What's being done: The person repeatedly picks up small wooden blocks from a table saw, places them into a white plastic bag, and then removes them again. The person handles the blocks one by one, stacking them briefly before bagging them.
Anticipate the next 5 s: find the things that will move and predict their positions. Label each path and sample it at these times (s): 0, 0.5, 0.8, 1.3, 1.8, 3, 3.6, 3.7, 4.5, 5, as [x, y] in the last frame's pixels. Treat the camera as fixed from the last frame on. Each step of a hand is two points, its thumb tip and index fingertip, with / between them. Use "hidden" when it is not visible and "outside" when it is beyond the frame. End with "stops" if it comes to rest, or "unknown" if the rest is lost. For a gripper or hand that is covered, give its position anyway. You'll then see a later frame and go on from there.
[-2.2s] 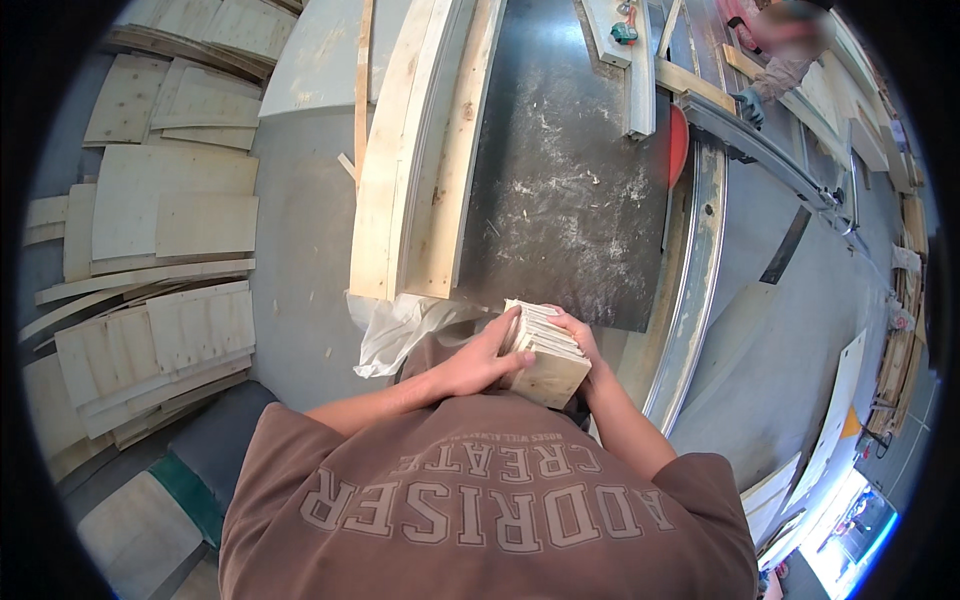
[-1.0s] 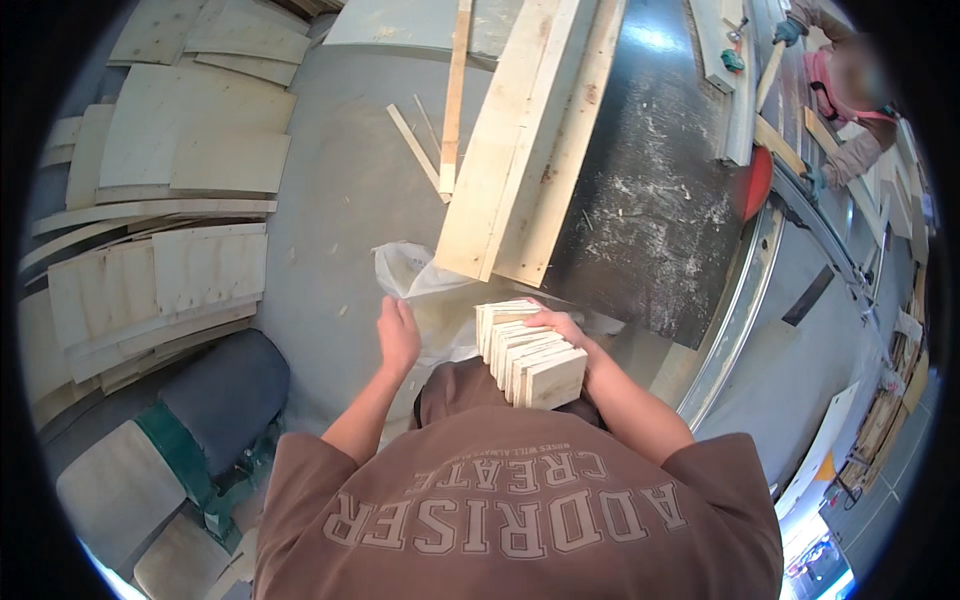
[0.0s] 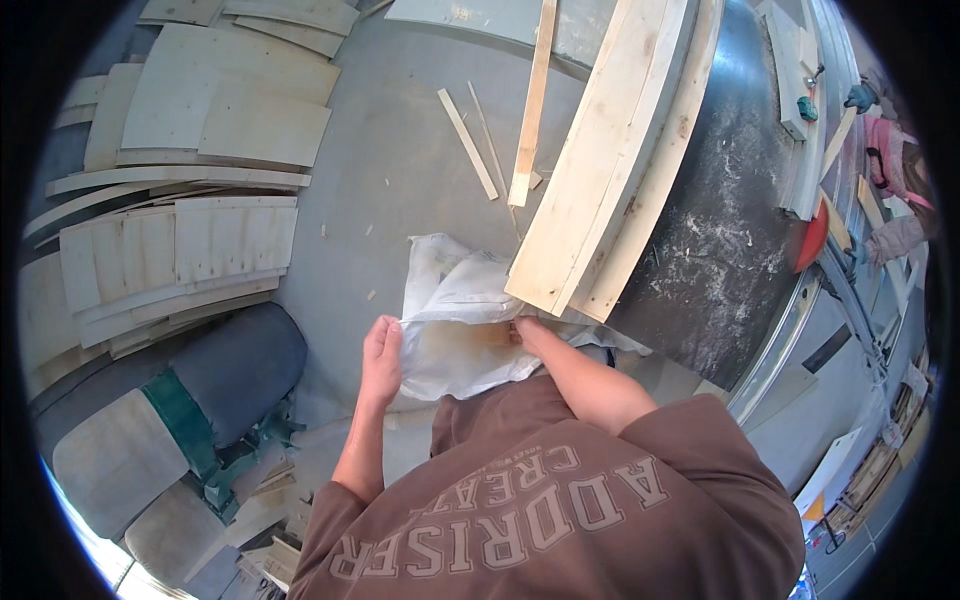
white plastic bag: [454, 327] [460, 324] [459, 329] [496, 340] [541, 338] [500, 327] stops
left hand: [398, 323]/[405, 334] [374, 311]/[385, 320] [345, 313]/[357, 320] [379, 287]/[382, 296] [466, 284]/[451, 266] [624, 280]/[628, 271] [634, 272]/[640, 262] [634, 273]/[639, 262] [635, 281]/[639, 271] [635, 280]/[638, 271]
right hand: [501, 306]/[494, 314] [554, 352]/[547, 334] [576, 348]/[567, 336] [536, 392]/[538, 390] [661, 342]/[660, 340] [693, 347]/[691, 358] [686, 347]/[687, 360] stops

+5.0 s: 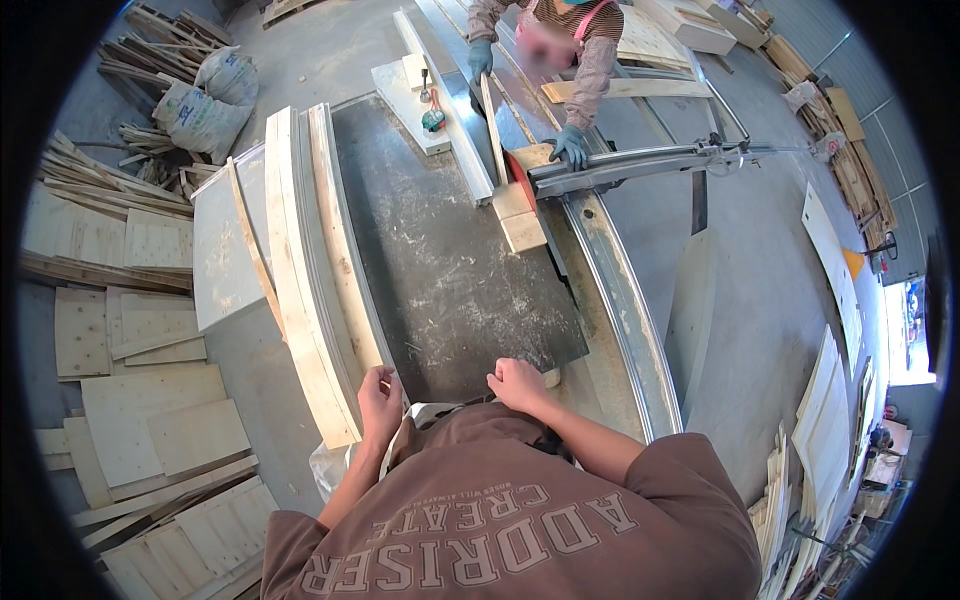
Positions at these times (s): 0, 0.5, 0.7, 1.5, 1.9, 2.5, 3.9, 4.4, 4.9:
small wooden block: [523, 232] [523, 232] [539, 264] [528, 235] [521, 246] [458, 363] [470, 351] stops
small wooden block: [511, 201] [511, 201] [511, 201] [532, 194] [516, 201] [418, 330] [438, 336] hidden hidden
left hand: [393, 379]/[392, 373] [391, 384]/[388, 375] [390, 391]/[388, 383] [390, 402]/[387, 395] [393, 404]/[388, 396] [440, 360]/[457, 348] [413, 359]/[412, 355] [415, 370]/[413, 366] [415, 368]/[414, 363]
right hand: [489, 377]/[504, 381] [518, 322]/[538, 312] [522, 283]/[560, 266] [513, 252]/[546, 239] [509, 271]/[542, 251] [458, 398]/[463, 334] [479, 370]/[471, 332] [474, 383]/[471, 326] [470, 380]/[472, 321]

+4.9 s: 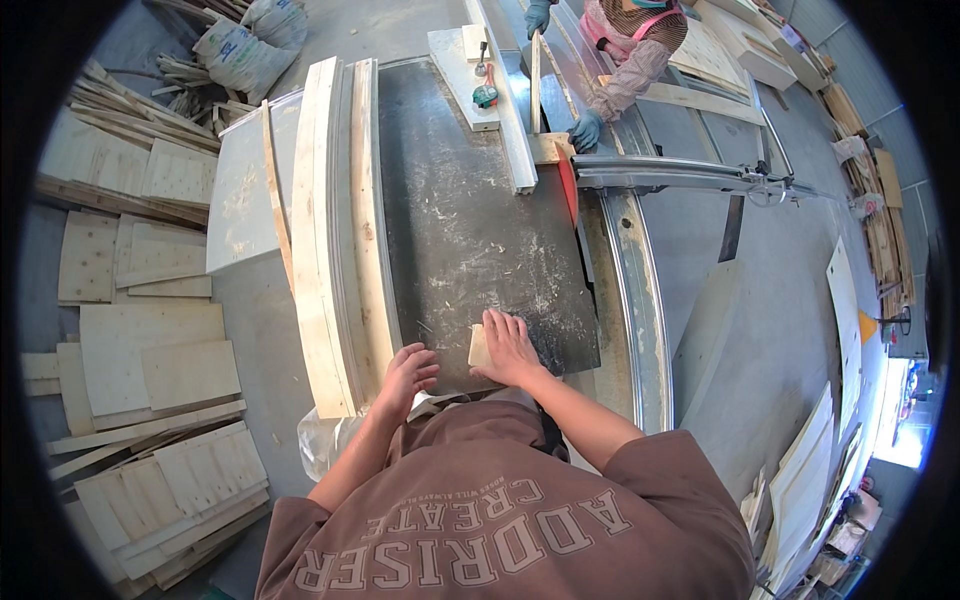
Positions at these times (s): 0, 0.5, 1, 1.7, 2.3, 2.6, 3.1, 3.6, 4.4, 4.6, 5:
white plastic bag: [322, 442] [322, 442] [322, 442] [322, 442] [322, 442] [322, 442] [322, 442] [311, 462] [286, 444] [262, 452] [262, 452]
small wooden block: [486, 346] [486, 346] [486, 346] [486, 346] [492, 353] [495, 357] [484, 375] [369, 449] hidden hidden hidden
small wooden block: hidden [549, 175] [549, 175] [550, 255] [492, 346] [489, 354] [463, 386] [333, 447] hidden hidden hidden
left hand: [423, 351]/[423, 344] [424, 351]/[423, 345] [420, 354]/[421, 348] [421, 363]/[421, 358] [458, 374]/[447, 365] [414, 430]/[407, 419] [370, 435]/[350, 423] [366, 508]/[371, 507] [336, 491]/[330, 471] [344, 442]/[331, 414] [384, 338]/[415, 332]
right hand: [476, 371]/[490, 312] [471, 372]/[488, 314] [507, 324]/[535, 302] [537, 280]/[571, 261] [497, 356]/[513, 310] [499, 366]/[506, 324] [481, 390]/[480, 357] [377, 446]/[354, 425] [379, 434]/[390, 428] [371, 407]/[392, 399] [377, 377]/[391, 370]

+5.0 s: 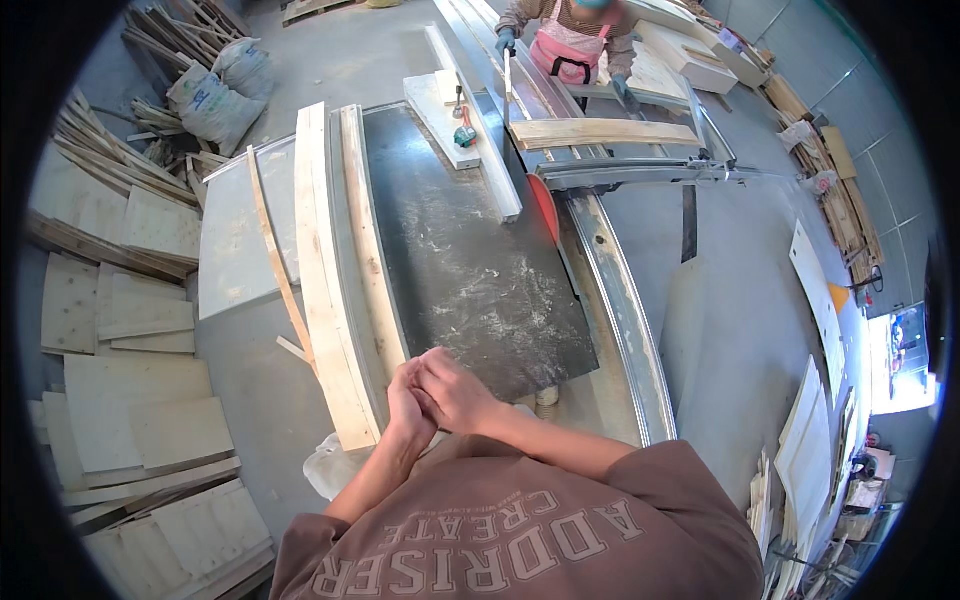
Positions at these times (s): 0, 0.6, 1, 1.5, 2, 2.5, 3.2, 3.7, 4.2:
left hand: [409, 359]/[437, 351] [440, 363]/[440, 348] [418, 348]/[424, 360] [370, 371]/[317, 343] [363, 372]/[307, 349] [361, 372]/[306, 349] [361, 372]/[306, 349] [388, 372]/[355, 341] [421, 388]/[402, 363]
right hand: [411, 393]/[420, 388] [419, 429]/[421, 364] [424, 430]/[429, 397] [476, 401]/[493, 410] [475, 398]/[490, 407] [474, 397]/[486, 408] [475, 399]/[485, 406] [483, 391]/[489, 378] [479, 399]/[485, 393]

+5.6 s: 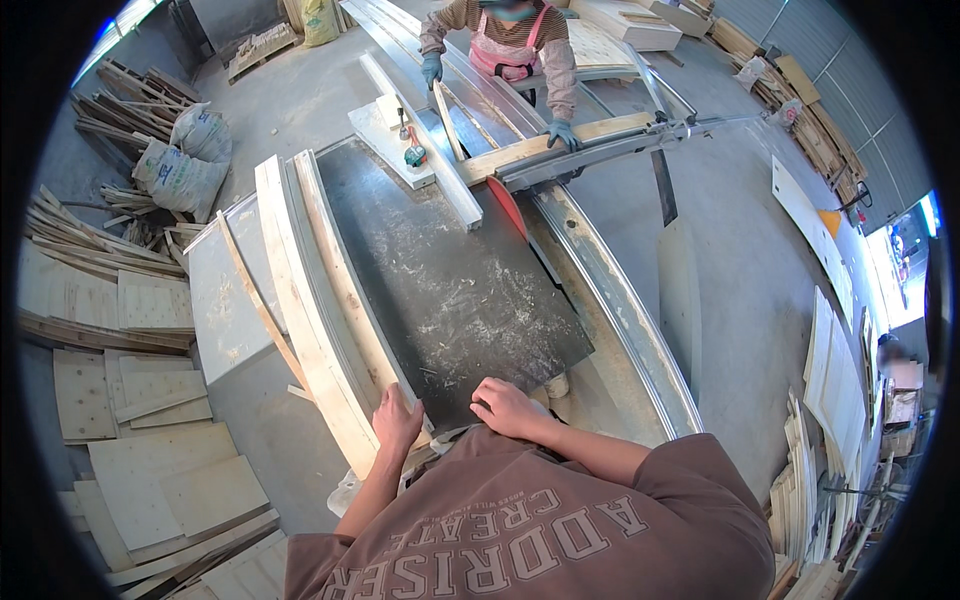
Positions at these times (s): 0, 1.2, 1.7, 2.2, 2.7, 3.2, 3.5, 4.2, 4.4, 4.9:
small wooden block: hidden [482, 189] [482, 189] [510, 232] [506, 238] [483, 281] [461, 373] [483, 399] stops
left hand: [419, 403]/[396, 387] [420, 404]/[395, 387] [419, 405]/[390, 388] [422, 427]/[394, 414] [427, 431]/[400, 415] [429, 438]/[404, 423] [440, 388]/[449, 375] [465, 378]/[477, 368] [466, 372]/[484, 366] [462, 356]/[490, 358]

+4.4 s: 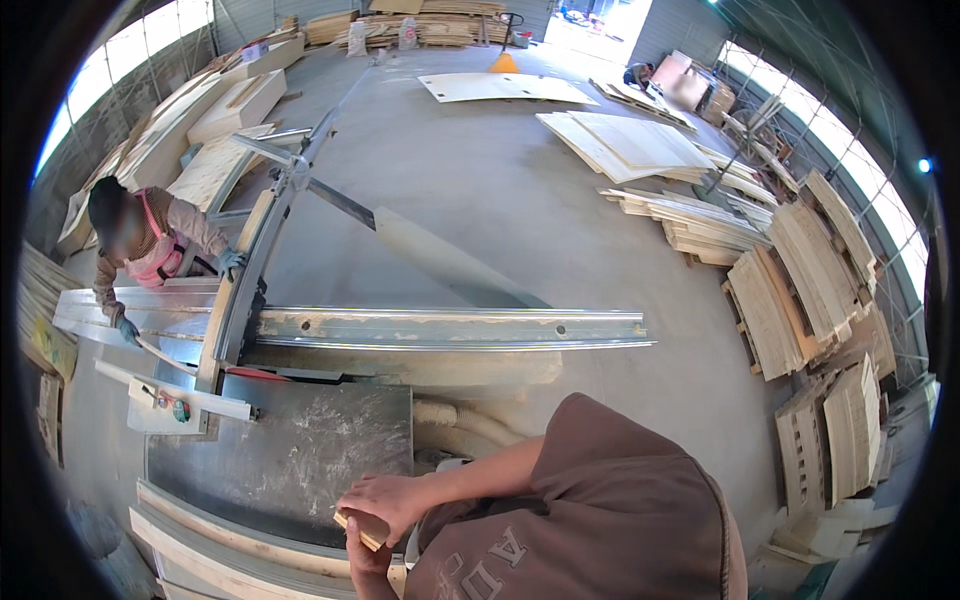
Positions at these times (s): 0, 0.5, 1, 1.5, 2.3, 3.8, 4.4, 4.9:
small wooden block: [363, 526] [360, 520] [358, 510] [367, 503] [369, 470] [386, 465] stops
small wooden block: hidden hidden hidden [262, 390] [262, 390] [275, 390] [324, 465] [342, 465]
left hand: [345, 517]/[358, 493] [332, 511]/[353, 485] [331, 513]/[353, 483] [339, 505]/[364, 478] [365, 541]/[365, 539] [399, 539]/[400, 540] [384, 506]/[383, 508] [389, 486]/[391, 488]
right hand: [393, 541]/[340, 507] [388, 539]/[341, 498] [391, 530]/[342, 480] [399, 525]/[356, 475] [391, 466]/[356, 457] [289, 408]/[273, 400] [373, 479]/[346, 475] [381, 478]/[356, 475]

